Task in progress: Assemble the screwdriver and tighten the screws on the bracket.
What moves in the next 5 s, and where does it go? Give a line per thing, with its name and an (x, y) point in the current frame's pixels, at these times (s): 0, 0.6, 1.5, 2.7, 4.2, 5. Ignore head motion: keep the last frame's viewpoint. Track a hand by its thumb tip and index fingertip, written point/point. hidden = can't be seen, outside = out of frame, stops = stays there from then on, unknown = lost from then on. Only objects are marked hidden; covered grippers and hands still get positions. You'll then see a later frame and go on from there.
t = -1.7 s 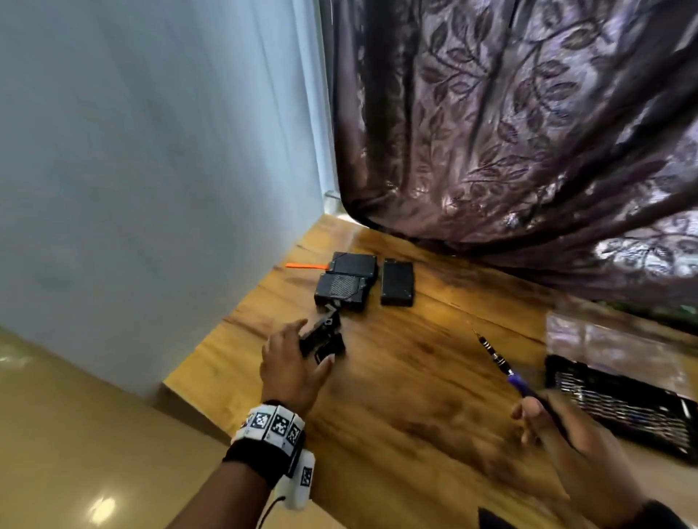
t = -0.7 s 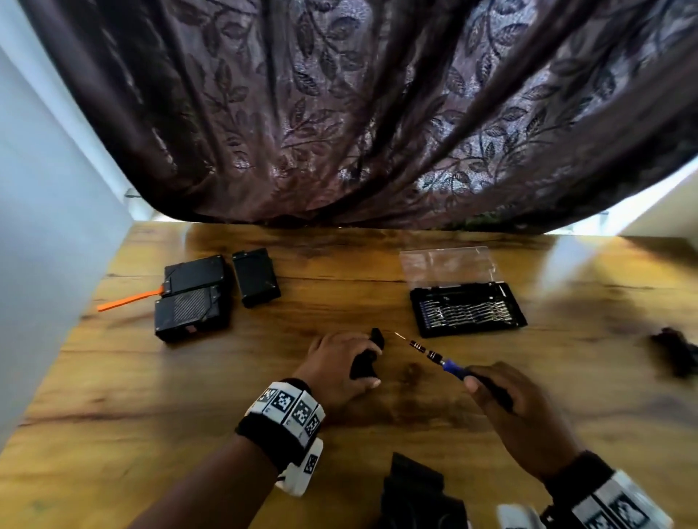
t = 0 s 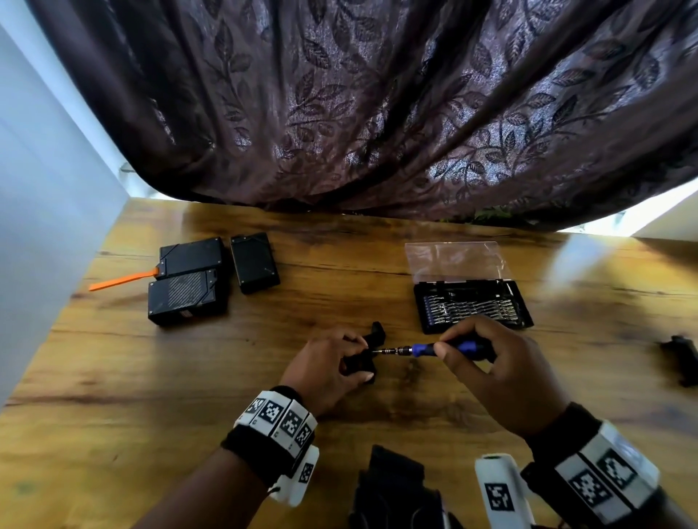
blue and black screwdriver: (436, 349) (394, 315) (381, 331) (381, 329) stops
right hand: (441, 350)/(445, 347) (382, 310)/(385, 293) (385, 322)/(362, 307) (387, 321)/(367, 307) (373, 319)/(371, 295) (386, 318)/(366, 299)

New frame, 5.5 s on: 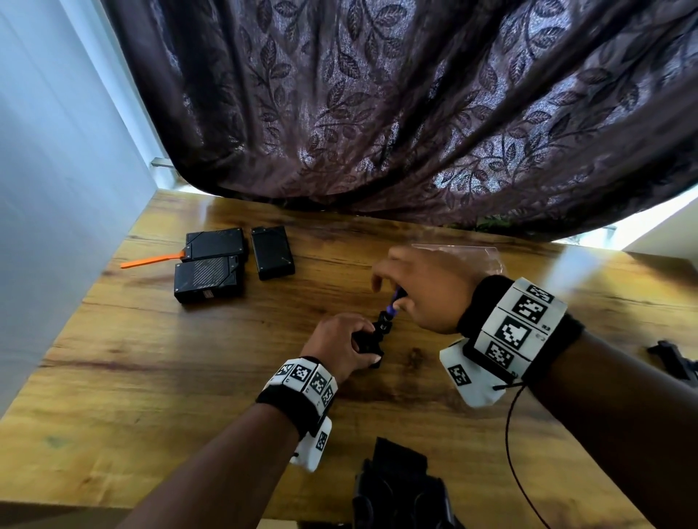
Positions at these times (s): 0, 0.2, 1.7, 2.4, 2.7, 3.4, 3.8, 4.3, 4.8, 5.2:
blue and black screwdriver: (393, 308) (393, 310) (388, 312) (391, 311) (394, 309) (394, 311) (392, 310) (400, 291) (468, 339) (503, 358)
small metal screwdriver bit: hidden hidden hidden hidden hidden hidden hidden (383, 313) (404, 329) (446, 323)
left hand: (377, 359)/(374, 331) (377, 359)/(375, 330) (378, 358)/(374, 331) (378, 359)/(375, 330) (378, 359)/(375, 330) (379, 358)/(375, 332) (378, 359)/(375, 333) (380, 362)/(379, 332) (372, 355)/(370, 313) (377, 360)/(361, 325)
right hand: (393, 305)/(375, 286) (379, 295)/(387, 288) (374, 299)/(387, 294) (384, 304)/(395, 298) (394, 307)/(397, 295) (396, 312)/(393, 298) (390, 310)/(403, 307) (395, 289)/(404, 279) (478, 346)/(469, 334) (526, 367)/(508, 353)

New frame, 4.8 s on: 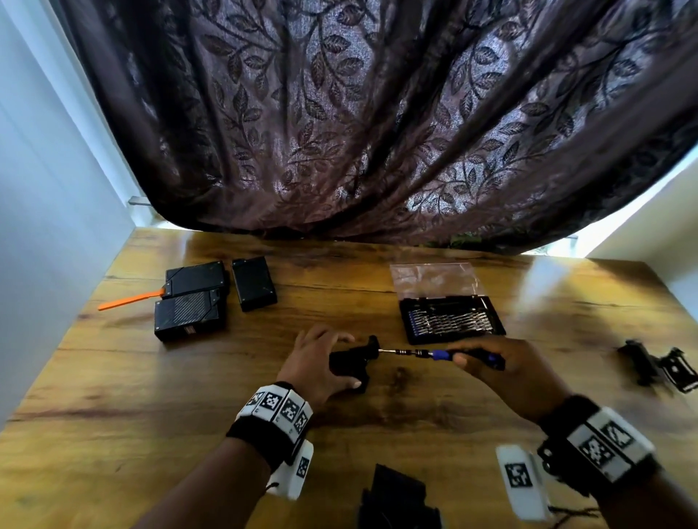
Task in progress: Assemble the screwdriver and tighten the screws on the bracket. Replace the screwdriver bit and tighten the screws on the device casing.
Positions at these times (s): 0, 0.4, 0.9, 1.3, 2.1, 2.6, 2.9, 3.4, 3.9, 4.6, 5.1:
black plastic clamp bracket: (352, 363) (355, 365) (500, 382) (597, 376) (603, 372) stops
blue and black screwdriver: (447, 354) (484, 370) (657, 375) outside outside (539, 351) (442, 346) (411, 366) (428, 353) (396, 375) (388, 379)
small metal screwdriver bit: (386, 350) (425, 341) (577, 330) outside (643, 334) (490, 326) (388, 320) (383, 318) (378, 316) (421, 368) (469, 362)
left hand: (358, 379)/(353, 336) (363, 382)/(346, 349) (513, 409)/(494, 367) (608, 397)/(586, 358) (547, 391)/(525, 347) (361, 374)/(341, 343) (253, 358)/(239, 334) (372, 327)/(382, 329) (396, 318)/(386, 318) (420, 370)/(416, 382) (401, 379)/(395, 397)
right hand: (457, 361)/(447, 350) (502, 378)/(485, 366) (687, 392)/(622, 371) outside outside/(677, 369) (550, 359)/(529, 347) (479, 369)/(437, 344) (422, 375)/(410, 364) (442, 363)/(429, 348) (428, 364)/(421, 361) (438, 358)/(449, 386)

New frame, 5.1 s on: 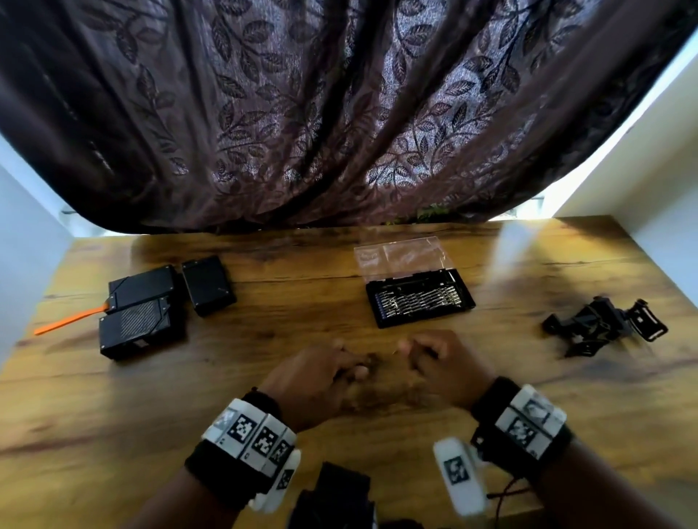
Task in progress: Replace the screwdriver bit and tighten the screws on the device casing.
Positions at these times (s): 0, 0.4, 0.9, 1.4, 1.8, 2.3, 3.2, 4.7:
blue and black screwdriver: (347, 372) (363, 348) (414, 357) (415, 350) stops
small metal screwdriver bit: (432, 343) (469, 333) (500, 336) (478, 311) (450, 294) (442, 299) stops
left hand: (363, 369)/(357, 389) (364, 349)/(368, 338) (413, 365)/(417, 345) (412, 331)/(402, 303) (393, 323)/(372, 280) (391, 324)/(368, 283) (395, 320)/(370, 281) (397, 321)/(370, 282)
right hand: (400, 342)/(412, 370) (481, 340)/(471, 336) (509, 346)/(508, 344) (485, 318)/(488, 318) (455, 293)/(452, 296) (448, 297)/(446, 301) (445, 296)/(446, 300) (448, 305)/(445, 315)

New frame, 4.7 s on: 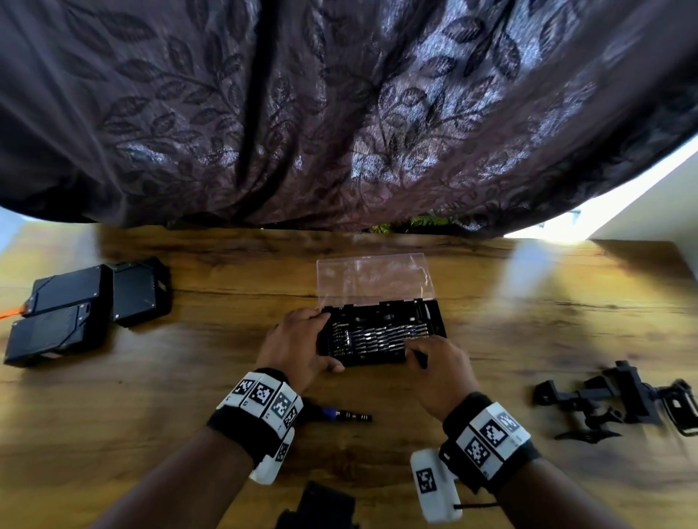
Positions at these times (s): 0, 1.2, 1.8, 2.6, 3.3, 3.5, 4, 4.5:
small metal screwdriver bit: (406, 341) (425, 336) (423, 338) (419, 339) hidden hidden hidden hidden
left hand: (346, 362)/(326, 307) (395, 351)/(388, 313) (404, 347)/(395, 313) (405, 348)/(393, 318) (391, 359)/(390, 317) (389, 353)/(391, 313) (387, 354)/(389, 311) (399, 349)/(402, 312)
right hand: (411, 352)/(405, 363) (437, 344)/(425, 331) (434, 342)/(423, 334) (432, 346)/(418, 337) (432, 376)/(422, 360) (432, 367)/(423, 350) (416, 355)/(413, 335) (413, 338)/(409, 336)

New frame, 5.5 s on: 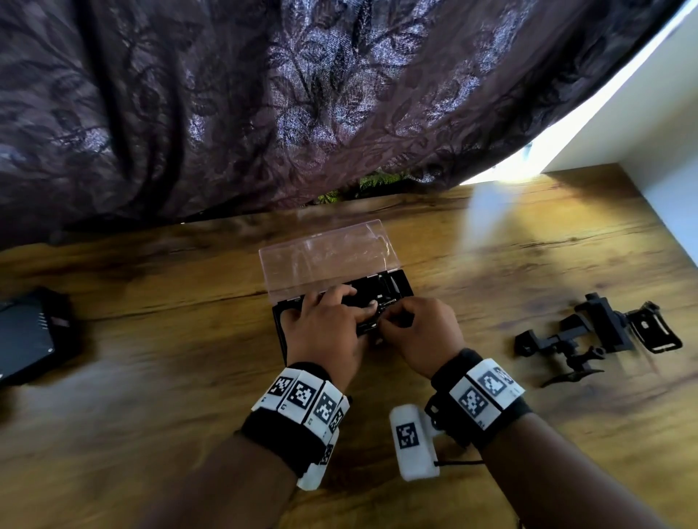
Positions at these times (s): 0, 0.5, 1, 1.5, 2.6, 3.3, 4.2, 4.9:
small metal screwdriver bit: hidden hidden hidden hidden (412, 336) (403, 375) (399, 341) (408, 322)
left hand: (376, 329)/(379, 297) (377, 330)/(380, 298) (377, 332)/(378, 298) (379, 332)/(381, 298) (403, 351)/(402, 316) (398, 381)/(405, 378) (368, 342)/(358, 317) (377, 330)/(364, 296)
right hand: (381, 321)/(381, 324) (381, 324)/(381, 322) (387, 321)/(381, 320) (381, 326)/(386, 326) (426, 343)/(428, 336) (414, 380)/(408, 365) (410, 343)/(411, 341) (420, 325)/(418, 323)

